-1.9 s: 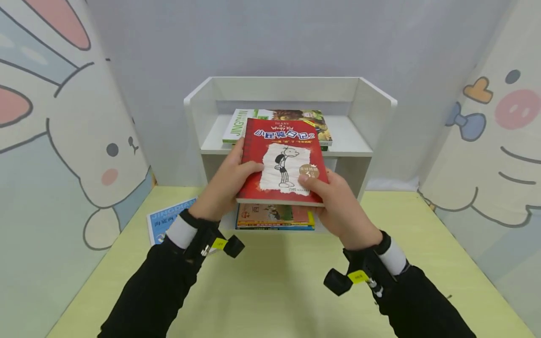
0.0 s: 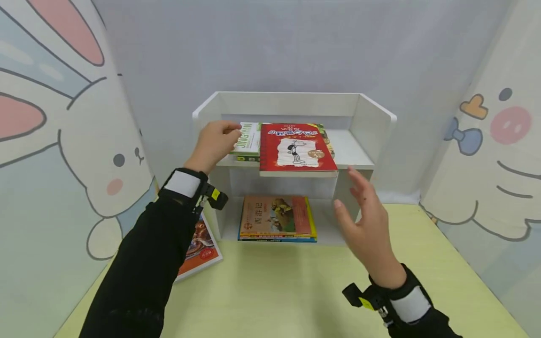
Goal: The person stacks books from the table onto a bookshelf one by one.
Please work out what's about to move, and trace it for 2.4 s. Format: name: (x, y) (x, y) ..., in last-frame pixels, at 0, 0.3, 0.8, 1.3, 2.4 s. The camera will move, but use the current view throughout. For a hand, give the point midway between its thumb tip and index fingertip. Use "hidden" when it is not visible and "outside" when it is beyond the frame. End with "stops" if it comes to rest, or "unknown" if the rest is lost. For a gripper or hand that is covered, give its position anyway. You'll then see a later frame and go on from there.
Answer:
red Wimpy Kid book: (295, 147) (295, 147) (296, 147) (292, 145) (282, 142)
left hand: (245, 130) (263, 135) (268, 141) (268, 145) (252, 141)
right hand: (341, 186) (293, 207) (284, 201) (299, 193) (322, 160)

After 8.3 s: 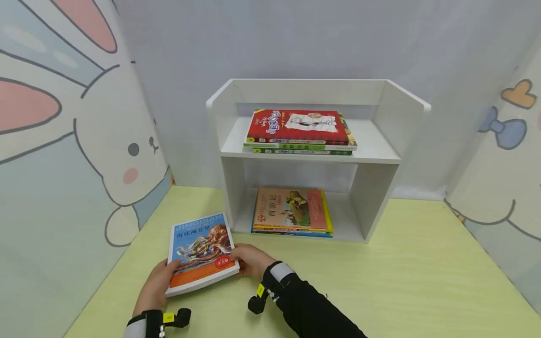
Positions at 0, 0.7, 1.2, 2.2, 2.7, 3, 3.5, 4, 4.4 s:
blue and orange octopus book: (201, 251) (203, 255) (202, 261) (239, 259) (271, 254) (283, 249) (298, 248) (303, 229) hidden
left hand: (180, 257) (179, 257) (174, 264) (206, 262) (242, 251) (253, 247) (265, 244) (261, 225) unknown
right hand: (234, 252) (229, 251) (228, 262) (263, 264) (300, 263) (312, 263) (326, 264) (334, 247) unknown

